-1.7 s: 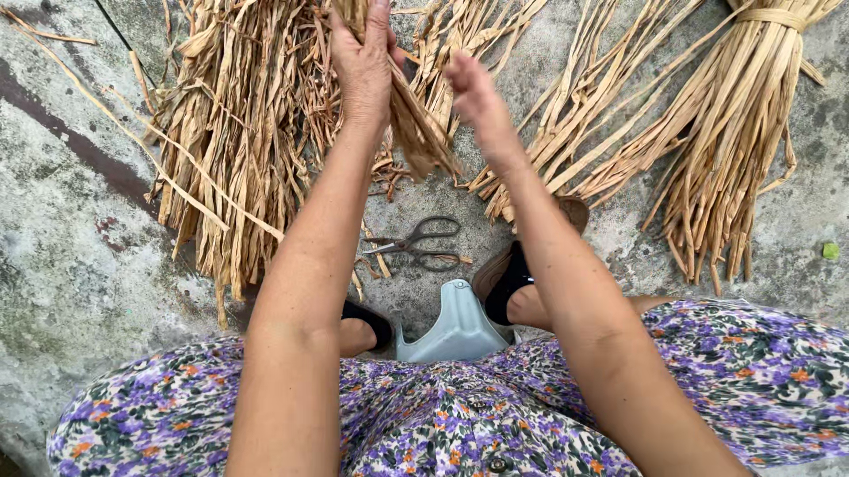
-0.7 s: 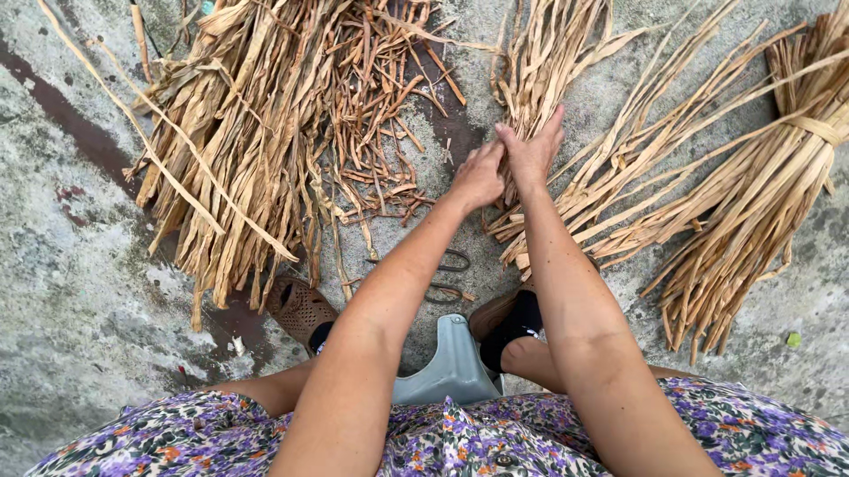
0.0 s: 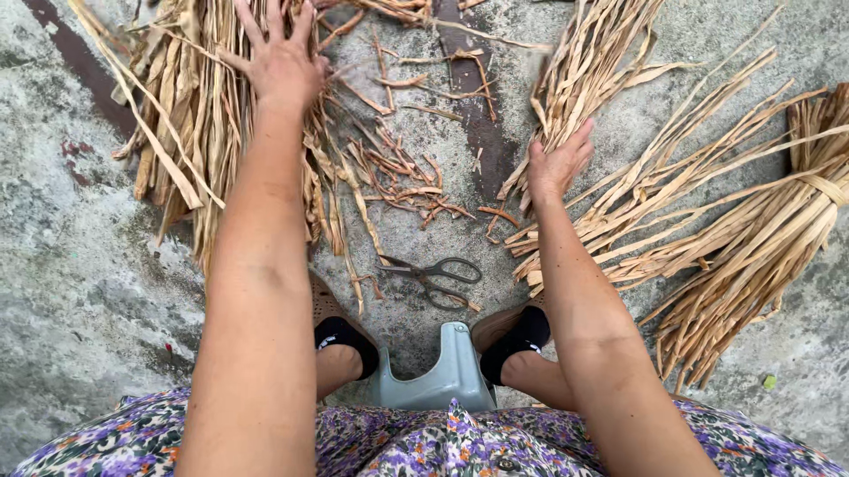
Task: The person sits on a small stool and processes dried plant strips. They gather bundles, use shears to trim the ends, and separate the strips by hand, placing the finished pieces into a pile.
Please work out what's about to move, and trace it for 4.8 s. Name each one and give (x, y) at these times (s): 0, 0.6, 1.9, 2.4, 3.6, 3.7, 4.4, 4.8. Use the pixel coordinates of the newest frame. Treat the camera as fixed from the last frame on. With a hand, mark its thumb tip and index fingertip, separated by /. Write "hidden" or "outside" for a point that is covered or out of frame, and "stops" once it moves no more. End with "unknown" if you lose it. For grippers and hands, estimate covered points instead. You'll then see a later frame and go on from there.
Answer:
bunch of short dried strips: (586, 77) (573, 196) stops
bundle of long dried strips: hidden (164, 114) (243, 122) (257, 124) (365, 172) (352, 180) (378, 147) (382, 142)
left hand: (323, 64)/(309, 10) (154, 99)/(133, 111) (255, 145)/(233, 107) (275, 149)/(263, 127) (322, 182)/(346, 138) (367, 209)/(370, 159) (429, 216)/(421, 185) (416, 188)/(407, 170)
right hand: (534, 145)/(601, 117) (529, 116)/(596, 101) (413, 202)/(413, 189) (399, 191)/(397, 180) (372, 240)/(365, 216) (358, 258)/(354, 232) (389, 191)/(382, 171) (392, 198)/(393, 191)

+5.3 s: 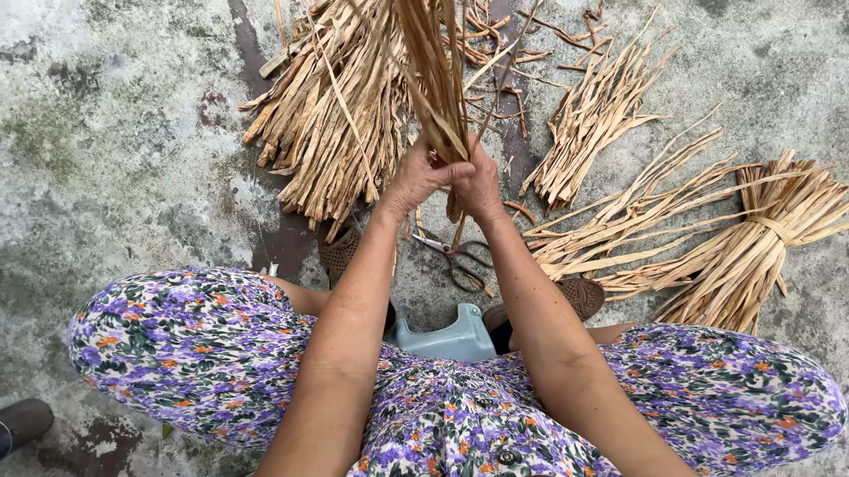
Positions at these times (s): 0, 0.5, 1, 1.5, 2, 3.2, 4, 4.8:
black-handled metal shears: (452, 257) (452, 257) (452, 257) (452, 257) (452, 257) (452, 257) (452, 257) (465, 268)
bundle of long dried strips: (446, 126) (459, 133) (498, 124) (642, 166) (837, 167) (484, 127) (416, 75) (364, 51)
left hand: (467, 173)/(453, 138) (476, 181)/(453, 146) (410, 112)/(365, 85) (428, 41)/(421, 35) (366, 58)/(315, 33) (503, 172)/(491, 166) (446, 63)/(432, 94) (385, 56)/(388, 77)
right hand: (449, 152)/(453, 143) (457, 173)/(459, 161) (482, 153)/(486, 152) (622, 216)/(608, 176) (840, 155)/(821, 166) (462, 174)/(468, 162) (484, 202)/(489, 202) (477, 271)/(479, 251)

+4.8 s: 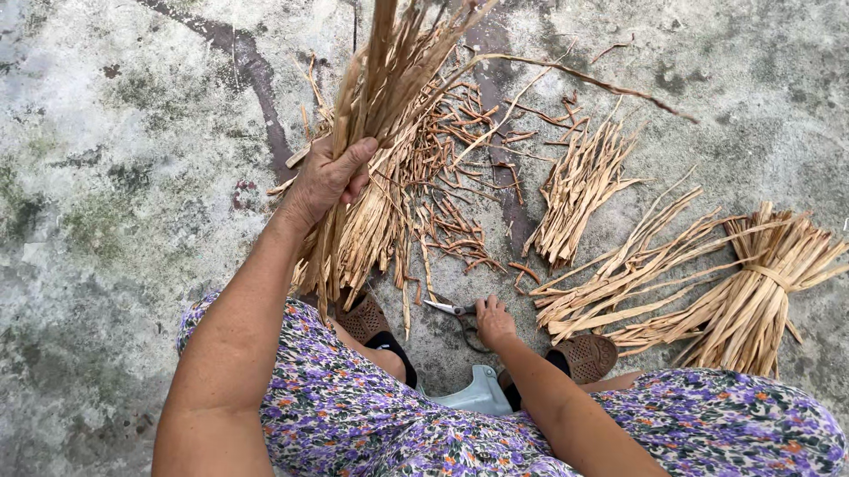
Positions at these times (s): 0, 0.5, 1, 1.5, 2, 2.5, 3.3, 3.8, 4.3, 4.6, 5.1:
black-handled metal shears: (462, 314) (463, 269) (580, 150) (578, 138) (515, 175) (511, 175) (536, 157) (533, 165) (579, 162) (523, 181) (506, 176)
bundle of long dried strips: (358, 139) (380, 135) (398, 142) (398, 145) (390, 147) (385, 143) (371, 138) (381, 149) (354, 138) (354, 140) (351, 155)
left hand: (374, 141)/(379, 156) (385, 137)/(381, 171) (400, 155)/(384, 187) (399, 158)/(384, 186) (400, 153)/(383, 190) (396, 142)/(385, 186) (380, 141)/(373, 179) (386, 154)/(373, 191) (377, 151)/(377, 162) (371, 152)/(380, 166) (370, 167)/(357, 190)
right hand: (484, 326)/(484, 306) (467, 285)/(467, 267) (554, 182)/(577, 142) (549, 162)/(561, 135) (496, 208)/(514, 174) (494, 205)/(511, 168) (507, 181)/(525, 157) (504, 186)/(519, 167) (544, 172)/(545, 165) (498, 202)/(504, 186) (485, 191)/(485, 189)

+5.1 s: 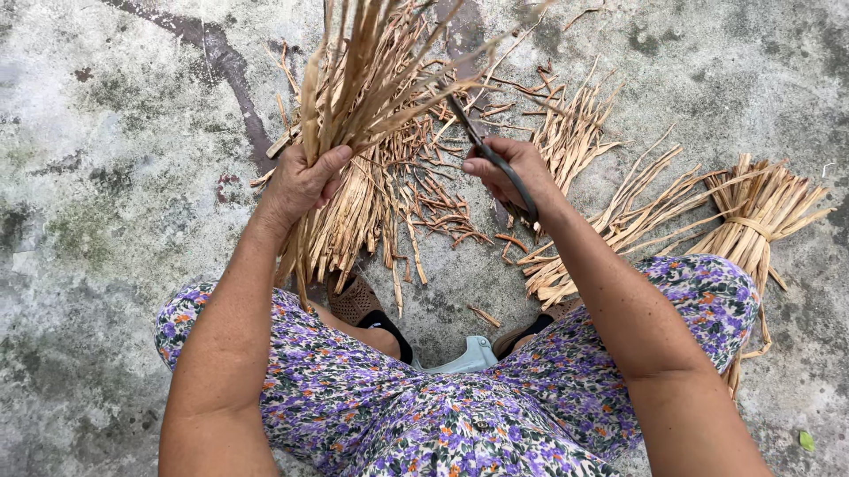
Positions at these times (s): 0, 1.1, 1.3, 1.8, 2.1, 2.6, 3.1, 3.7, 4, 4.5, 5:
black-handled metal shears: (480, 143) (511, 119) (490, 129) (517, 100) (530, 93) (522, 91) (523, 91) (528, 86) (510, 95) (498, 101) (504, 93)
bundle of long dried strips: (329, 139) (245, 149) (218, 152) (221, 165) (252, 172) (258, 168) (266, 172) (262, 177) (263, 171) (273, 168) (283, 168)
left hand: (348, 149)/(339, 174) (270, 154)/(269, 179) (247, 162)/(244, 178) (251, 181)/(243, 190) (271, 195)/(261, 202) (269, 199)/(259, 203) (278, 208)/(266, 210) (270, 208)/(257, 216) (266, 202)/(248, 207) (279, 199)/(261, 194) (282, 198)/(269, 186)
right hand: (466, 165)/(468, 164) (508, 114)/(489, 126) (478, 138)/(485, 152) (506, 106)/(499, 103) (507, 103)/(511, 98) (504, 100)/(503, 95) (501, 99)/(502, 96) (504, 95)/(509, 99) (483, 108)/(491, 95) (475, 119)/(484, 114) (485, 106)/(488, 96)

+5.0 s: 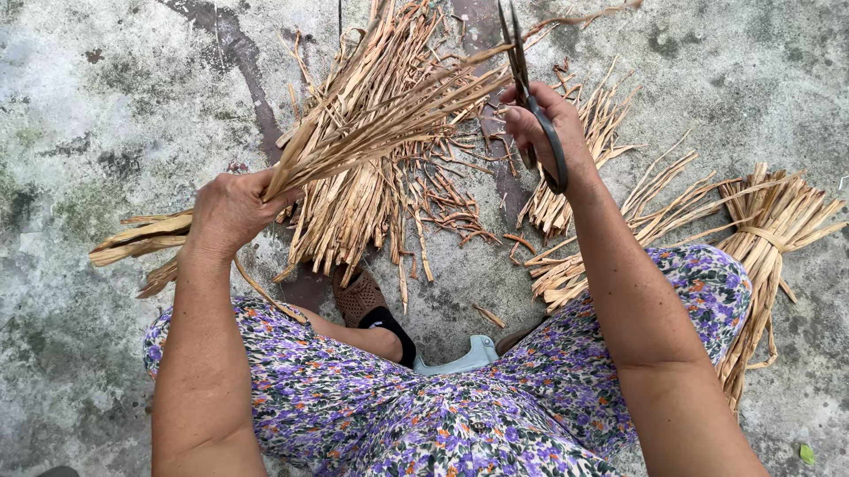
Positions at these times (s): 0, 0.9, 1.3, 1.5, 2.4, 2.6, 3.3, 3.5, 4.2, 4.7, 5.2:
black-handled metal shears: (525, 97) (512, 116) (543, 112) (492, 230) (448, 298) stops
bundle of long dried strips: (302, 166) (306, 182) (295, 145) (316, 145) (411, 173) (401, 168) (409, 184) (392, 176) (417, 197) (396, 182) (385, 176)
thin bunch of long dried strips: hidden hidden hidden hidden (564, 139) (654, 154) (589, 183) (676, 176) (600, 161) (692, 162) (718, 165)
left hand: (301, 195)/(289, 183) (311, 184)/(325, 165) (320, 155)/(316, 164) (340, 143)/(347, 149) (429, 189)/(428, 193) (418, 181)/(419, 182) (429, 204)/(426, 206) (413, 191)/(422, 184) (434, 214)/(429, 221) (419, 209)/(410, 209) (403, 196)/(403, 197)
right hand: (504, 111)/(507, 102) (489, 133)/(497, 126) (519, 123)/(526, 132) (478, 243)/(499, 240) (604, 108)/(591, 123) (767, 101)/(740, 115) (619, 105)/(599, 113) (773, 109)/(749, 112) (619, 104)/(599, 115) (766, 105)/(728, 122) outside/(818, 139)

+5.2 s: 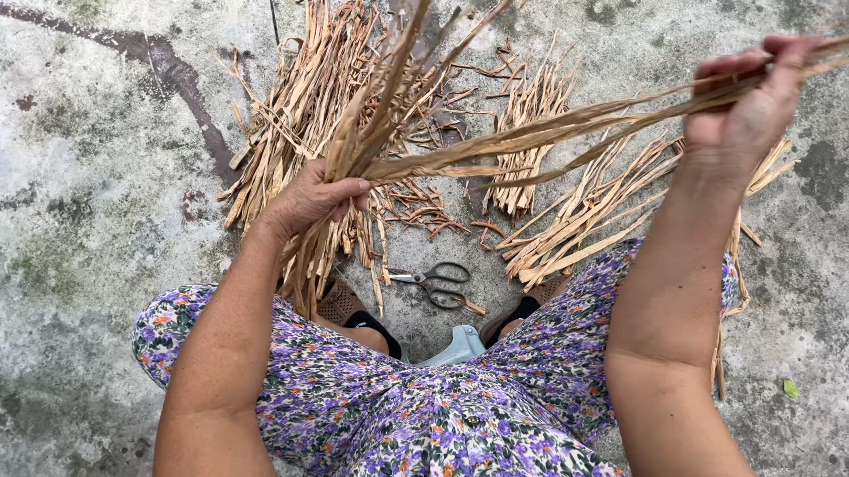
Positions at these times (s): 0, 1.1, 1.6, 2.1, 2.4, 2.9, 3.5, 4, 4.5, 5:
bundle of long dried strips: (342, 166) (337, 167) (362, 160) (363, 161) (357, 171) (351, 160) (345, 171) (349, 161) (381, 170) (350, 154)
thin bunch of long dried strips: (677, 103) (669, 105) (616, 118) (623, 95) (697, 102) (665, 118) (714, 108) (706, 123) (526, 117) (683, 109)
left hand: (365, 184)/(366, 185) (358, 182)/(357, 185) (370, 176)/(371, 174) (370, 176)/(377, 159) (368, 174)/(378, 148) (353, 166)/(363, 141) (350, 170)/(362, 142) (345, 162)/(353, 132) (374, 168)/(381, 138) (356, 156)/(358, 128)
right hand: (813, 53)/(770, 62) (758, 36)/(723, 50) (636, 47)/(621, 44) (651, 27)/(621, 54) (817, 35)/(774, 55) (720, 32)/(706, 27) (845, 38)/(809, 48) (811, 37)/(785, 46) (502, 56)/(514, 70) (765, 17)/(732, 40)

